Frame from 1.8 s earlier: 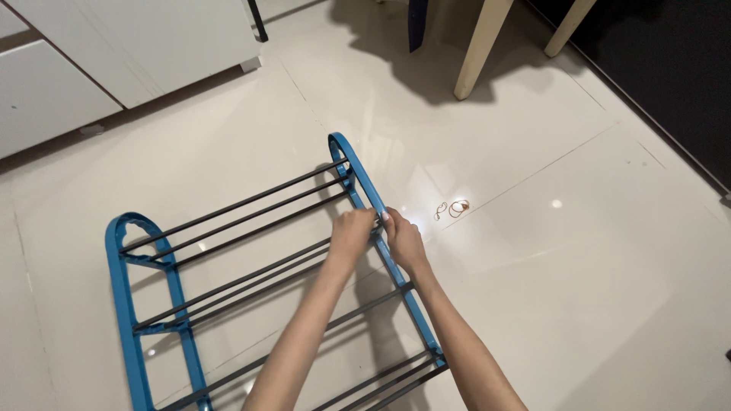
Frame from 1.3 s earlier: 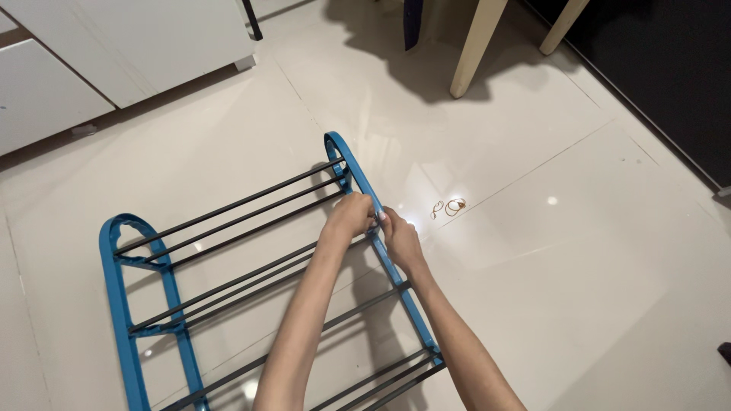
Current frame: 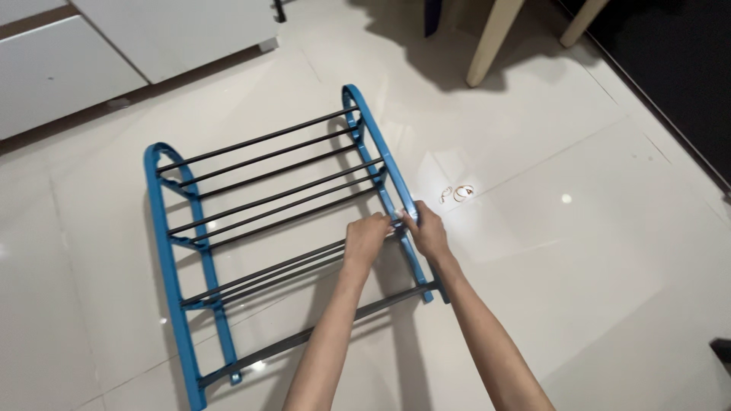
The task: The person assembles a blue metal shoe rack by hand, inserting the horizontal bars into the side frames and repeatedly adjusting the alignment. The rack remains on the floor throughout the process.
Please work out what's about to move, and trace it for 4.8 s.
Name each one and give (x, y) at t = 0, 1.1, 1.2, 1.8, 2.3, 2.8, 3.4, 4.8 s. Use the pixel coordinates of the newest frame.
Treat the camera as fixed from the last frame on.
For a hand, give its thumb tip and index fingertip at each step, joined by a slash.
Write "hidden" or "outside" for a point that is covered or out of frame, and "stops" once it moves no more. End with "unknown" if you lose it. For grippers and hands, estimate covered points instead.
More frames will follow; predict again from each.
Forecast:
blue shoe rack with dark bars: (295, 242) (322, 216) (316, 218) (278, 189) (278, 209) (246, 234) (247, 232) (238, 276)
left hand: (389, 227)/(385, 227) (224, 265)/(222, 267) (220, 270)/(220, 272) (173, 289)/(169, 279) (11, 206)/(68, 202) outside/(45, 240) (23, 312)/(73, 293) (188, 294)/(162, 304)
right hand: (406, 209)/(411, 208) (300, 236)/(305, 221) (355, 196)/(386, 166) (414, 191)/(418, 196) (429, 228)/(435, 223) (441, 88)/(480, 56) (460, 156)/(481, 136) (382, 215)/(415, 169)

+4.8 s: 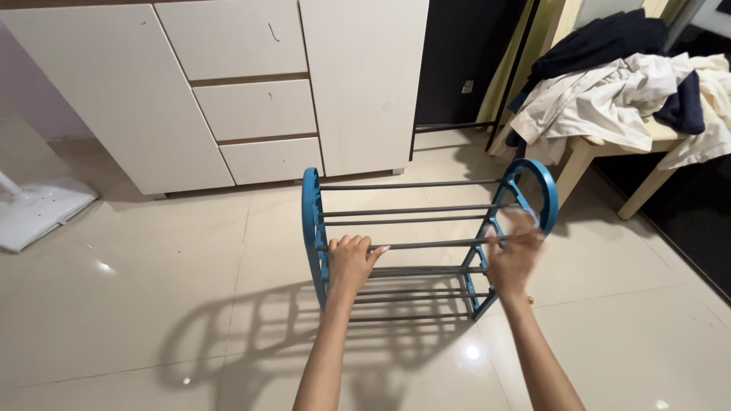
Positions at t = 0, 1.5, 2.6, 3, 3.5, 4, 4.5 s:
blue shoe rack with dark bars: (411, 249) (414, 243) (422, 276) (423, 272) (430, 280) (444, 282) (441, 275)
left hand: (389, 249)/(369, 255) (388, 238)/(368, 244) (395, 264)/(367, 271) (400, 272)/(369, 279) (353, 259)/(351, 253) (312, 226)/(334, 238) (314, 227)/(335, 238)
right hand: (487, 235)/(506, 217) (441, 224)/(444, 233) (429, 265)/(451, 263) (433, 270)/(456, 271) (443, 274)/(469, 278) (392, 273)/(393, 266) (342, 269)/(345, 261)

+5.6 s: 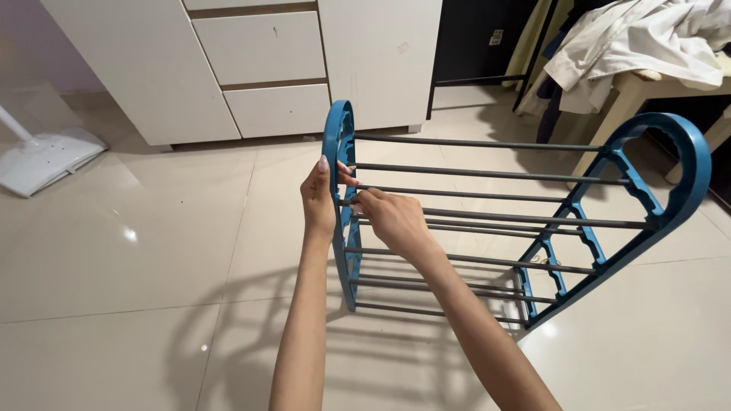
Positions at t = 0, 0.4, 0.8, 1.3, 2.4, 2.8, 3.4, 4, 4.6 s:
blue shoe rack with dark bars: (466, 224) (468, 224) (466, 225) (468, 225) (386, 224) (412, 234) (427, 238) (438, 240) (437, 238)
left hand: (320, 161)/(347, 173) (322, 161)/(347, 172) (324, 165)/(346, 169) (324, 163)/(345, 176) (444, 212)/(421, 214) (467, 219)/(453, 220) (418, 205)/(405, 195) (293, 136)/(285, 118) (299, 136)/(290, 117)
right hand: (359, 208)/(360, 203) (356, 208)/(364, 208) (354, 207)/(357, 200) (378, 210)/(388, 205) (548, 158)/(532, 172) (611, 158)/(588, 183) (617, 152)/(646, 165) (335, 201)/(340, 183) (316, 188)/(322, 188)

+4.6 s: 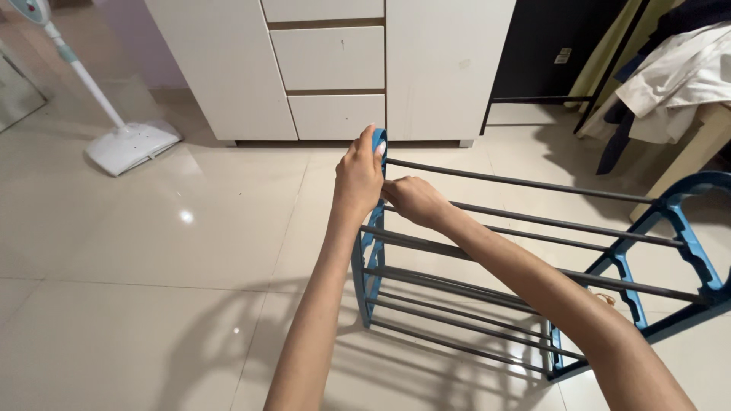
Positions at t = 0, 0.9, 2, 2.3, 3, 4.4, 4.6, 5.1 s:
blue shoe rack with dark bars: (503, 260) (506, 264) (500, 267) (504, 269) (504, 266) (455, 256) stops
left hand: (377, 146)/(369, 127) (379, 149)/(370, 132) (379, 150)/(371, 131) (378, 149)/(371, 132) (372, 159)/(370, 134) (604, 228)/(601, 231) (606, 223)/(605, 221) (602, 228)/(597, 233)
right hand: (382, 196)/(387, 196) (398, 193)/(392, 185) (391, 201)/(389, 189) (394, 196)/(396, 193) (591, 197)/(594, 190) (709, 192)/(703, 184) stops

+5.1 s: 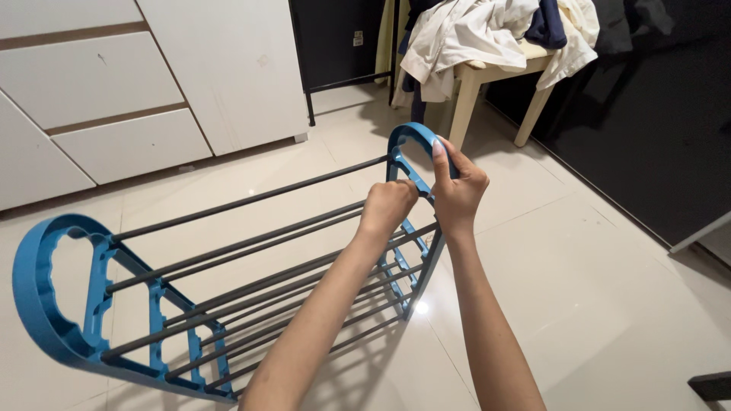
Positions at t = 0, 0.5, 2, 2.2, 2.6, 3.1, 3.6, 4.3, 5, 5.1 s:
blue shoe rack with dark bars: (270, 267) (276, 266) (269, 225) (249, 221) (249, 224) (268, 241) (286, 260) (306, 256) (311, 252) (314, 255)
left hand: (401, 190)/(399, 196) (401, 200)/(388, 200) (246, 189)/(243, 209) (159, 185)/(178, 196) (263, 206)/(258, 223) (180, 235)/(167, 260) (243, 248)/(234, 253) (281, 269)/(267, 264) (319, 261)/(292, 260) (331, 258)/(304, 260)
right hand: (437, 144)/(436, 138) (444, 149)/(431, 171) (315, 203)/(313, 204) (269, 244)/(260, 221) (284, 239)/(277, 234) (322, 208)/(320, 185) (298, 256)/(332, 249) (325, 261)/(352, 259) (326, 256)/(347, 258) (330, 258)/(350, 258)

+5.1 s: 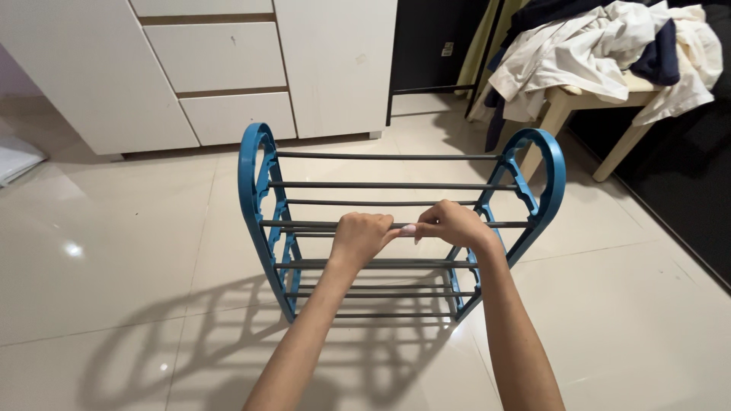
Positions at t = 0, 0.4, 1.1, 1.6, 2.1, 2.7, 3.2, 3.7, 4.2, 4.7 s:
blue shoe rack with dark bars: (391, 228) (362, 224) (362, 226) (360, 222) (363, 220) (362, 221) (365, 219) (364, 219) (390, 222) (386, 221)
left hand: (404, 234)/(380, 232) (375, 229)/(346, 228) (395, 231)/(365, 233) (489, 219)/(478, 212) (477, 216)/(489, 207) (495, 215)/(482, 217) (494, 218)/(484, 219) (486, 221)/(477, 218) (352, 222)/(335, 213) (343, 221)/(320, 214)
right hand: (406, 232)/(421, 238) (414, 223)/(430, 224) (525, 158)/(504, 171) (530, 161)/(504, 184) (534, 160)/(507, 185) (532, 159)/(507, 187) (533, 161)/(507, 190) (532, 159)/(508, 190) (557, 154)/(536, 177) (340, 202)/(346, 199)

